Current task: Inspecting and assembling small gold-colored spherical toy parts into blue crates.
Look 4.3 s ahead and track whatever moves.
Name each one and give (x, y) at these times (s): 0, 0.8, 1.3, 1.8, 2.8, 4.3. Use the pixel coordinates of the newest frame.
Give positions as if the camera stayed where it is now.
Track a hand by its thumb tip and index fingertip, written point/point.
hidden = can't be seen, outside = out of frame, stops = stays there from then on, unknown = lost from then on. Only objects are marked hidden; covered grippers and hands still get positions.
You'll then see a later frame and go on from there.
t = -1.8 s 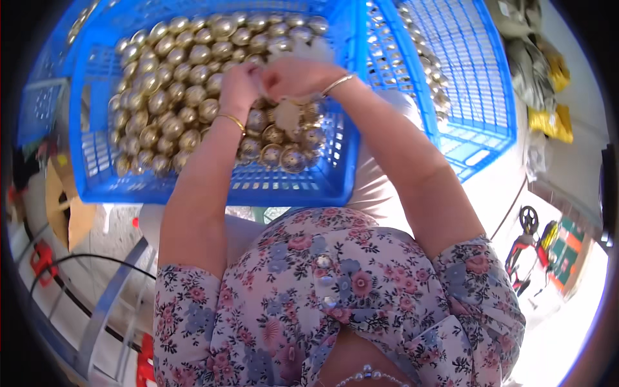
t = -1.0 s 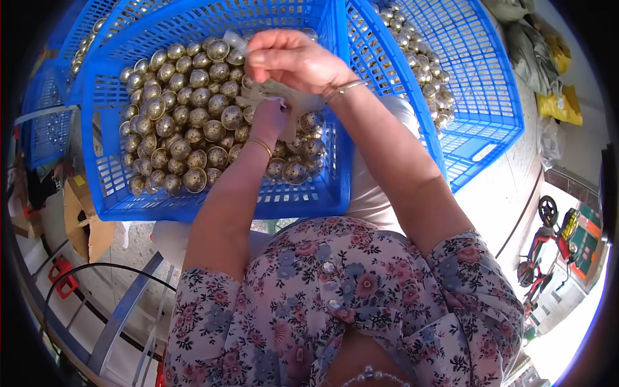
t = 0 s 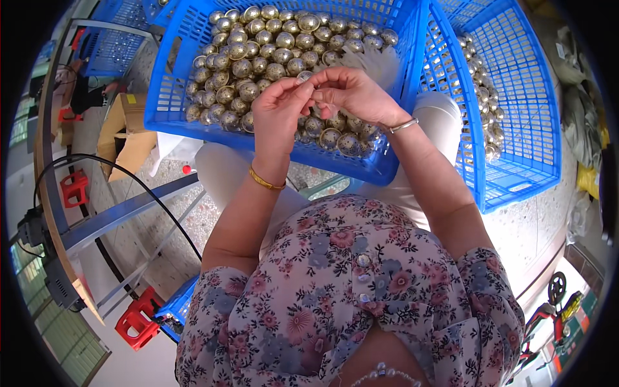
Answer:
sheer cream ribbon strip: (312, 88) (312, 89) (311, 86) (318, 76) (333, 69) (316, 73)
gold perforated bell ball: hidden hidden hidden hidden (287, 43) (299, 76)
left hand: (308, 87)/(306, 83) (300, 87)/(304, 82) (306, 84)/(303, 76) (315, 81)/(309, 73) (285, 69)/(292, 54) (297, 73)/(288, 62)
right hand: (317, 93)/(307, 90) (320, 88)/(313, 86) (324, 93)/(317, 89) (324, 81)/(323, 78) (339, 67)/(341, 68) (319, 82)/(316, 82)

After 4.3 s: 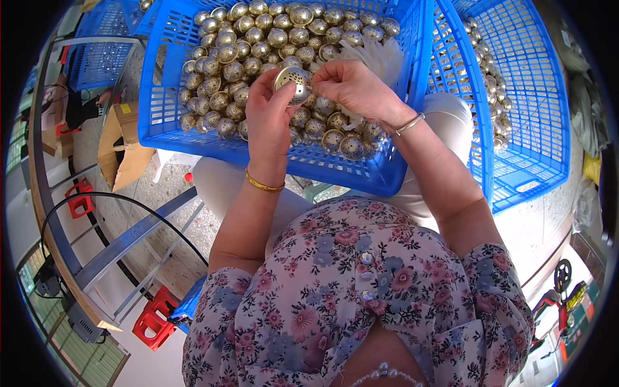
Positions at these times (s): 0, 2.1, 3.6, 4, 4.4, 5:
gold perforated bell ball: (293, 85) (299, 81) (316, 123) (310, 126) stops
left hand: (290, 83)/(281, 69) (305, 91)/(293, 73) (315, 96)/(312, 81) (312, 94)/(313, 88) (314, 100)/(314, 92) (310, 89)/(310, 85)
right hand: (315, 90)/(313, 89) (316, 86)/(319, 88) (317, 83)/(313, 85) (323, 71)/(317, 68) (321, 78)/(314, 81) (328, 64)/(318, 69)

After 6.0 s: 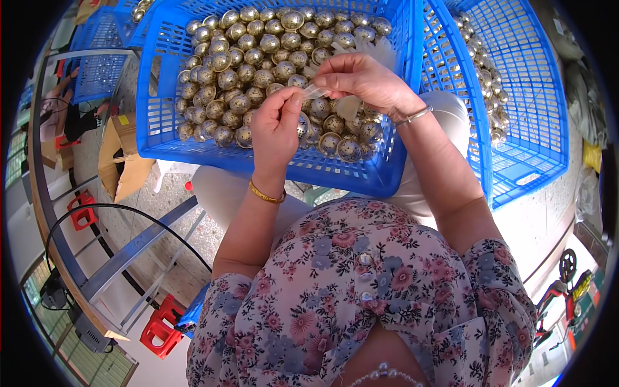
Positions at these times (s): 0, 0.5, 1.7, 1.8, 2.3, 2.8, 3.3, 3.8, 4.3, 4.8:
sheer cream ribbon strip: (311, 92) (317, 91) (310, 89) (309, 89) (300, 90) (311, 98) (304, 105) (299, 80) stops
gold perforated bell ball: (299, 126) (302, 132) (301, 133) (300, 134) (291, 72) (304, 99) (310, 112) (312, 99) stops
left hand: (296, 97)/(302, 94) (311, 101)/(309, 97) (308, 100)/(310, 99) (307, 98)/(311, 100) (286, 87)/(293, 83) (300, 103)/(299, 93) (303, 107)/(302, 103) (295, 81)/(295, 81) (300, 87)/(298, 81) (303, 90)/(300, 79)
right hand: (319, 78)/(311, 80) (319, 83)/(317, 86) (319, 83)/(316, 84) (315, 85)/(314, 86) (308, 98)/(312, 95) (313, 108)/(323, 92) (318, 105)/(327, 71) (308, 84)/(305, 84) stops

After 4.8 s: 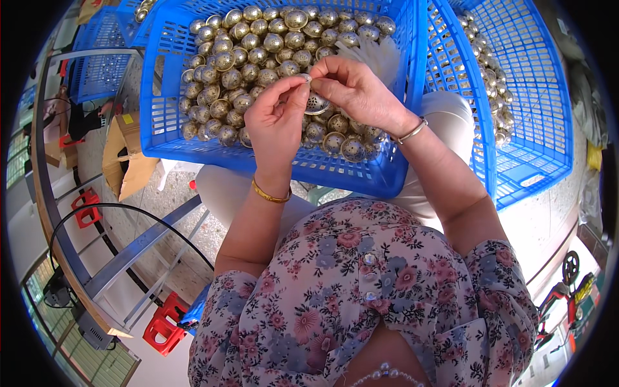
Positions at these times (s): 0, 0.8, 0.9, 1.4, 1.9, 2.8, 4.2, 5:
sheer cream ribbon strip: (305, 77) (302, 87) (301, 87) (304, 83) (316, 91) hidden hidden hidden
gold perforated bell ball: (315, 100) (318, 100) (318, 100) (330, 90) (332, 96) hidden hidden hidden
left hand: (307, 89)/(303, 79) (291, 88)/(297, 85) (288, 87)/(294, 82) (283, 86)/(287, 80) (313, 97)/(309, 82) (301, 93)/(302, 92) (326, 62)/(324, 61) (324, 58)/(320, 55)
right hand: (314, 83)/(311, 85) (313, 88)/(305, 81) (313, 90)/(304, 81) (326, 87)/(322, 84) (329, 92)/(326, 90) (508, 92)/(507, 88) (349, 46)/(344, 41) (348, 60)/(351, 63)

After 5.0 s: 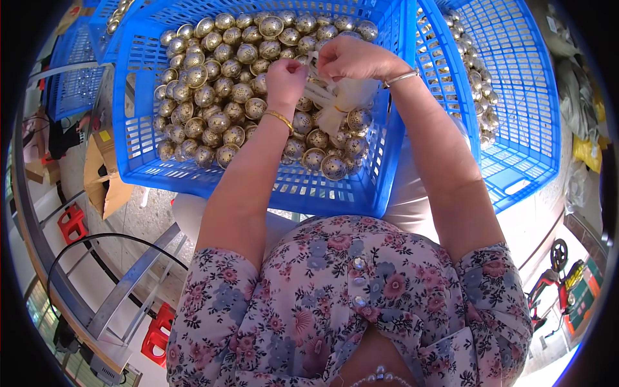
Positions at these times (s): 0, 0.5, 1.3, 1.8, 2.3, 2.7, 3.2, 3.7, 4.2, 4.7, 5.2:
sheer cream ribbon strip: (311, 64) (328, 72) (285, 68) (292, 64) (210, 47) (306, 86) (295, 89) (271, 117) (281, 97) (276, 116) (282, 116)
left hand: (302, 68)/(298, 65) (346, 101)/(343, 91) (272, 78)/(275, 69) (264, 51)/(264, 46) (207, 51)/(212, 49) (316, 101)/(308, 75) (281, 79)/(282, 78) (254, 100)/(260, 99) (296, 131)/(295, 127) (270, 119)/(264, 107) (275, 124)/(276, 114)
right hand: (328, 75)/(331, 77) (320, 47)/(317, 50) (292, 62)/(281, 52) (313, 84)/(293, 66) (340, 96)/(347, 102) (325, 98)/(327, 95) (327, 92)/(329, 88) (297, 117)/(290, 104) (295, 102)/(288, 105) (285, 117)/(280, 120) (290, 120)/(286, 118)

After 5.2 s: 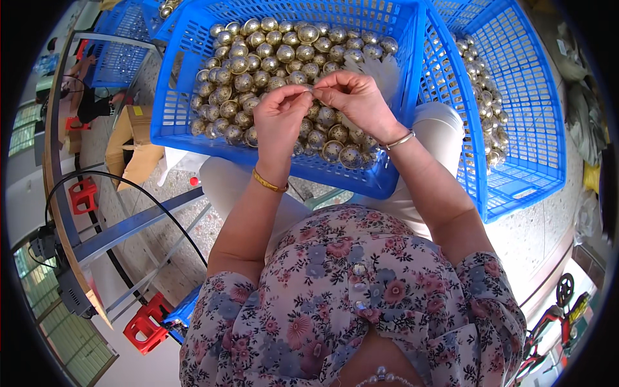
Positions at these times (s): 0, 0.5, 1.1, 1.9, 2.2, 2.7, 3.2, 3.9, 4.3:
gold perforated bell ball: hidden hidden hidden hidden (238, 63) (258, 62) (296, 84) stops
left hand: (306, 95)/(307, 88) (301, 90)/(306, 86) (307, 87)/(308, 83) (233, 72)/(233, 70) (246, 69)/(236, 59) (249, 56)/(256, 52) (291, 84)/(290, 68) (303, 94)/(286, 68) (308, 95)/(306, 80)
right hand: (318, 94)/(315, 92) (325, 97)/(314, 88) (323, 90)/(319, 83) (327, 89)/(327, 89) (330, 90)/(331, 91) (326, 88)/(326, 90) (317, 78)/(313, 80) (317, 79)/(313, 81) (316, 88)/(314, 88)

